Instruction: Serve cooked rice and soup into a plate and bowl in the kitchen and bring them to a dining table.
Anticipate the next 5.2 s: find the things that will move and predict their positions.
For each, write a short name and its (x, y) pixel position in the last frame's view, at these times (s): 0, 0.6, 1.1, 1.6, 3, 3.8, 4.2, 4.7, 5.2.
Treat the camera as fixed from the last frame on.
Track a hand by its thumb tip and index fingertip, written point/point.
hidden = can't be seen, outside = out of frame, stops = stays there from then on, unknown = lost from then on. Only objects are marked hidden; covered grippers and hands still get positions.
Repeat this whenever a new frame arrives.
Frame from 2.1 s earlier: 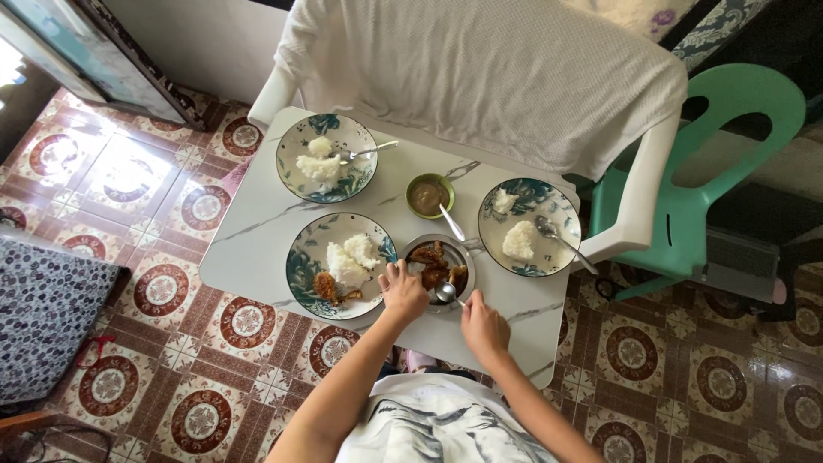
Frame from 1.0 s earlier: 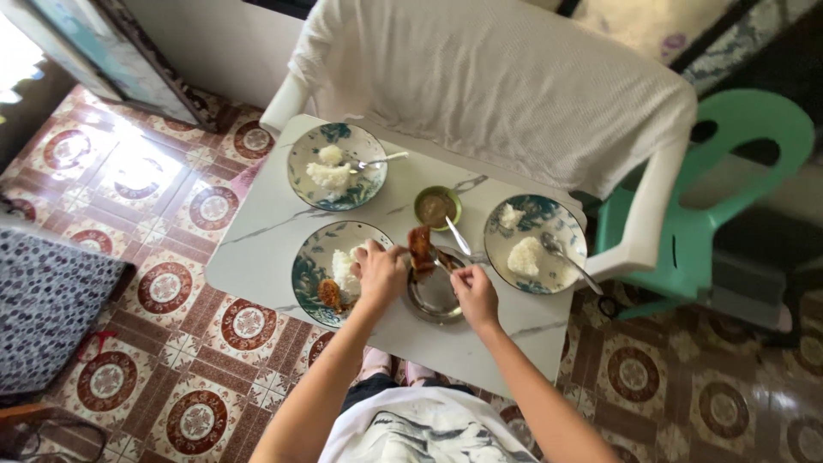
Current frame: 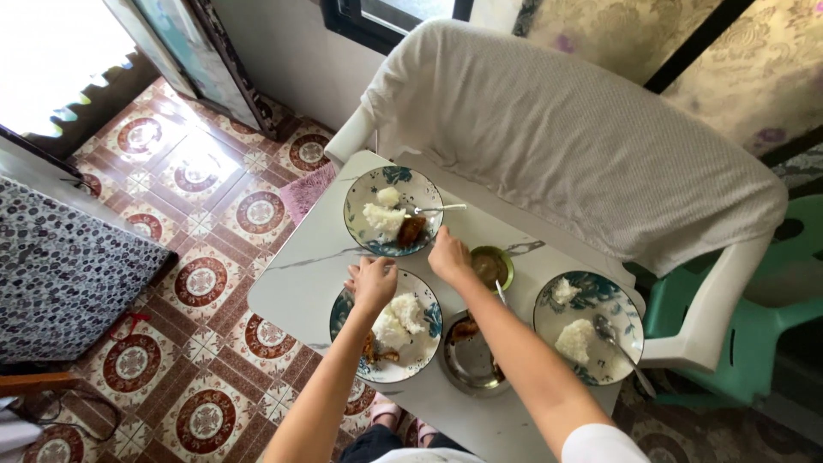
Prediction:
metal serving spoon: (440, 223) (518, 329) (532, 392) (520, 388) (596, 340) (541, 360) (525, 355) (516, 356) (502, 359)
medium fried chicken piece: (501, 364) (501, 364) (501, 364) (486, 361) (561, 315) (545, 315) stops
left hand: (394, 268)/(393, 263) (441, 323)/(440, 313) (466, 385)/(468, 366) (469, 389)/(475, 359) (516, 329)/(526, 308) (460, 344)/(468, 331) (462, 346)/(466, 333) (460, 349)/(470, 330) (465, 357)/(485, 341)
right hand: (438, 245)/(442, 238) (532, 331)/(537, 329) (541, 398)/(545, 397) (530, 395)/(536, 395) (604, 342)/(602, 341) (552, 371)/(553, 371) (538, 372)/(531, 359) (524, 365)/(523, 359) (512, 368)/(506, 361)

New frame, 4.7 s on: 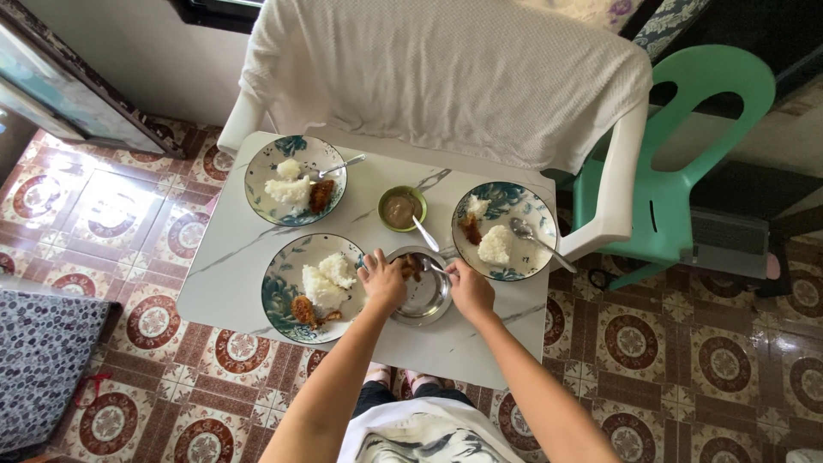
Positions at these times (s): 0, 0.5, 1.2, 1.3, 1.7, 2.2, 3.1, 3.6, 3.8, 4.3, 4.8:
metal serving spoon: (437, 269) (436, 281) (440, 277) (446, 267) (500, 240) (493, 235) (431, 302) (438, 304) stops
small fried chicken piece: (413, 266) (413, 273) (419, 270) (421, 265) (483, 229) (473, 231) stops
left hand: (396, 284)/(402, 265) (400, 288)/(416, 269) (399, 279)/(409, 262) (398, 270)/(408, 248) (425, 257)/(434, 233) (399, 274)/(408, 247) (319, 291)/(311, 305) (286, 294)/(269, 285) (268, 290)/(261, 284) (261, 274)/(260, 270) (273, 264)/(274, 260)
right hand: (452, 276)/(451, 272) (451, 287)/(446, 283) (461, 286)/(456, 282) (466, 282)/(459, 279) (515, 247)/(510, 243) (511, 244)/(509, 242) (445, 308)/(451, 306) (441, 272)/(440, 270) (455, 240)/(466, 263) (730, 132)/(701, 156) unknown

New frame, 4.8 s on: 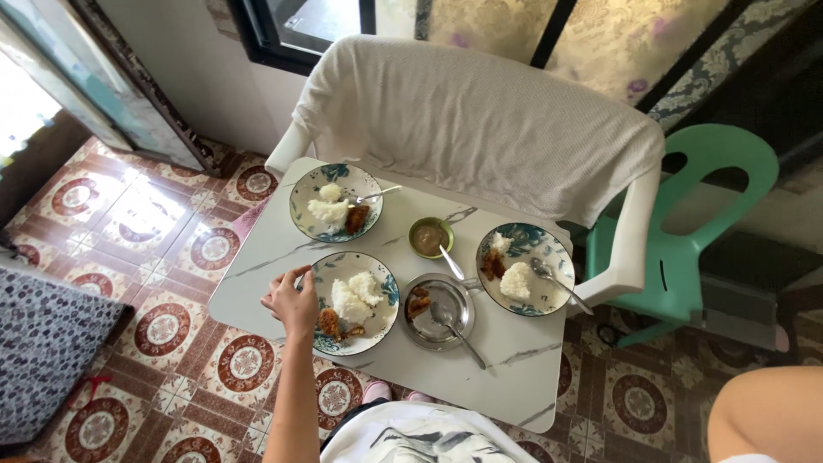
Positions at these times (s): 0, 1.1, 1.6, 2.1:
left hand: (309, 274)/(309, 270) (327, 272)/(327, 269) (329, 277)/(324, 280) (312, 279)/(308, 284)

